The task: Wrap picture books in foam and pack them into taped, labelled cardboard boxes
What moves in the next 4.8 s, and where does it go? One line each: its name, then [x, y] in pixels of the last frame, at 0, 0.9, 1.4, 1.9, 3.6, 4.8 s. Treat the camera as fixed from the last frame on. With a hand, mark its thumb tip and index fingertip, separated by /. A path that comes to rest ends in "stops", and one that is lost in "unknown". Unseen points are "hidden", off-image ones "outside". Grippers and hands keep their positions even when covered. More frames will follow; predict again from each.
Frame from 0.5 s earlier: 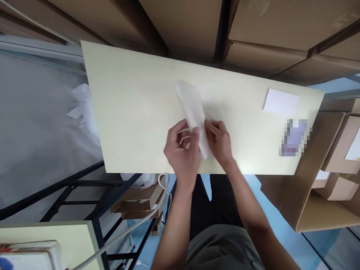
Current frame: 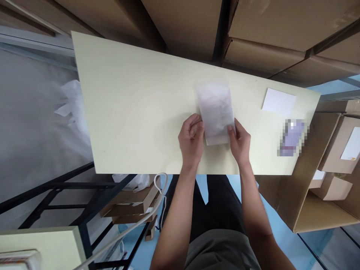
picture book wrapped in white foam: [215, 113] [80, 81] [99, 77] [110, 72] [115, 83] [115, 83]
left hand: [201, 121]/[197, 113] [88, 100]/[73, 84] [96, 96]/[104, 90] [104, 95]/[107, 87] outside unknown
right hand: [228, 126]/[223, 119] [117, 117]/[129, 90] [118, 114]/[122, 94] [128, 112]/[129, 95] outside unknown

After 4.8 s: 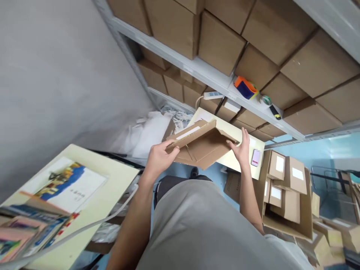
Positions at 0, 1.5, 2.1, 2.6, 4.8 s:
small brown cardboard box: [201, 144] [246, 127] [246, 131] [242, 131] [234, 137]
left hand: [177, 148]/[179, 145] [224, 127]/[223, 127] [230, 134]/[230, 133] [227, 136]/[228, 130] [222, 132]/[217, 130]
right hand: [227, 139]/[237, 130] [255, 139]/[251, 148] [254, 139]/[252, 140] [246, 141]/[245, 140] [241, 141]/[240, 143]

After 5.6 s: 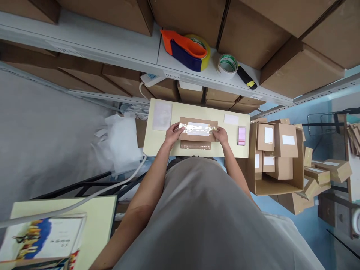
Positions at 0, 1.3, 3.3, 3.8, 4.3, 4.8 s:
orange and blue tape dispenser: [186, 50] [180, 41] hidden [204, 128] [199, 129] [201, 131]
left hand: [184, 127]/[180, 123] [167, 90]/[170, 91] [175, 133]/[175, 134] [173, 124]/[173, 124] [176, 126]/[176, 126] [179, 126]/[176, 125]
right hand: [213, 132]/[214, 131] [184, 55]/[190, 48] unknown

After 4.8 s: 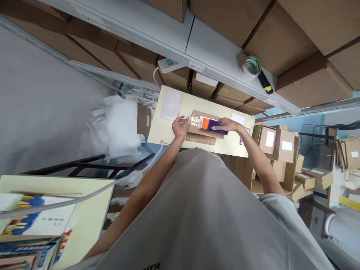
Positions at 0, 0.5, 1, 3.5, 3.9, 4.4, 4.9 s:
small brown cardboard box: [204, 128] [204, 128] [204, 128] [203, 117] [203, 121] [204, 124] [206, 123]
orange and blue tape dispenser: [214, 126] [215, 127] [237, 133] [234, 139] stops
left hand: [189, 118]/[185, 117] [191, 120]/[190, 118] [194, 122]/[194, 119] [187, 120]/[184, 114] [183, 131]/[184, 128] [186, 117]/[185, 110] [189, 126]/[177, 121]
right hand: [209, 130]/[218, 130] [209, 131]/[218, 131] [233, 138]/[240, 138] unknown

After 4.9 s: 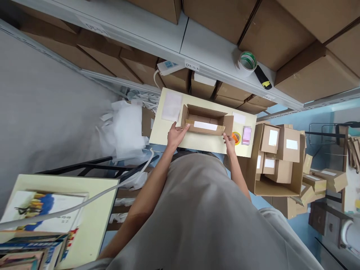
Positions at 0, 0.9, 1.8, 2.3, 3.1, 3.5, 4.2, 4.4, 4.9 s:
picture book wrapped in white foam: [172, 106] [172, 106] [170, 105] [167, 94] [221, 107] [203, 126] [208, 122] stops
left hand: [188, 125]/[176, 121] [190, 133]/[193, 132] [176, 106]/[165, 105] [170, 104]/[164, 102] [197, 128]/[189, 116] [192, 129]/[185, 119] [185, 125]/[175, 112] [195, 133]/[185, 113] [198, 124]/[189, 109]
right hand: [225, 132]/[224, 135] [214, 113]/[211, 115] [215, 138]/[214, 137] [212, 129]/[213, 129] [222, 116]/[218, 109] [200, 126]/[200, 123] [227, 128]/[232, 122] [219, 133]/[231, 125] [216, 130]/[222, 119]

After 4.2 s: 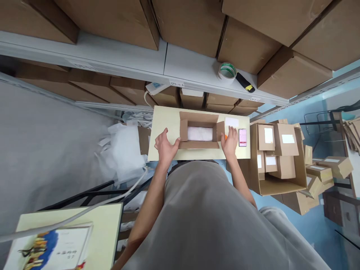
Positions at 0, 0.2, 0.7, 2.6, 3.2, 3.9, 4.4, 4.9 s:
small brown cardboard box: [200, 130] [200, 130] [199, 129] [199, 134] [193, 131] stops
orange and blue tape dispenser: [226, 138] [226, 138] [226, 138] [228, 140] [230, 135] [205, 133] [193, 142] [199, 141]
left hand: [180, 138]/[168, 127] [191, 143]/[178, 127] [192, 134]/[182, 122] [187, 131]/[188, 129] [206, 138]/[208, 136] [198, 141]/[198, 140] [182, 140]/[189, 137] [182, 148]/[188, 145]
right hand: [221, 133]/[225, 126] [213, 140]/[224, 130] [211, 137]/[215, 125] [225, 144]/[229, 140] [227, 138]/[228, 137] [199, 142]/[196, 137] [196, 153]/[198, 146] [205, 152]/[202, 146]

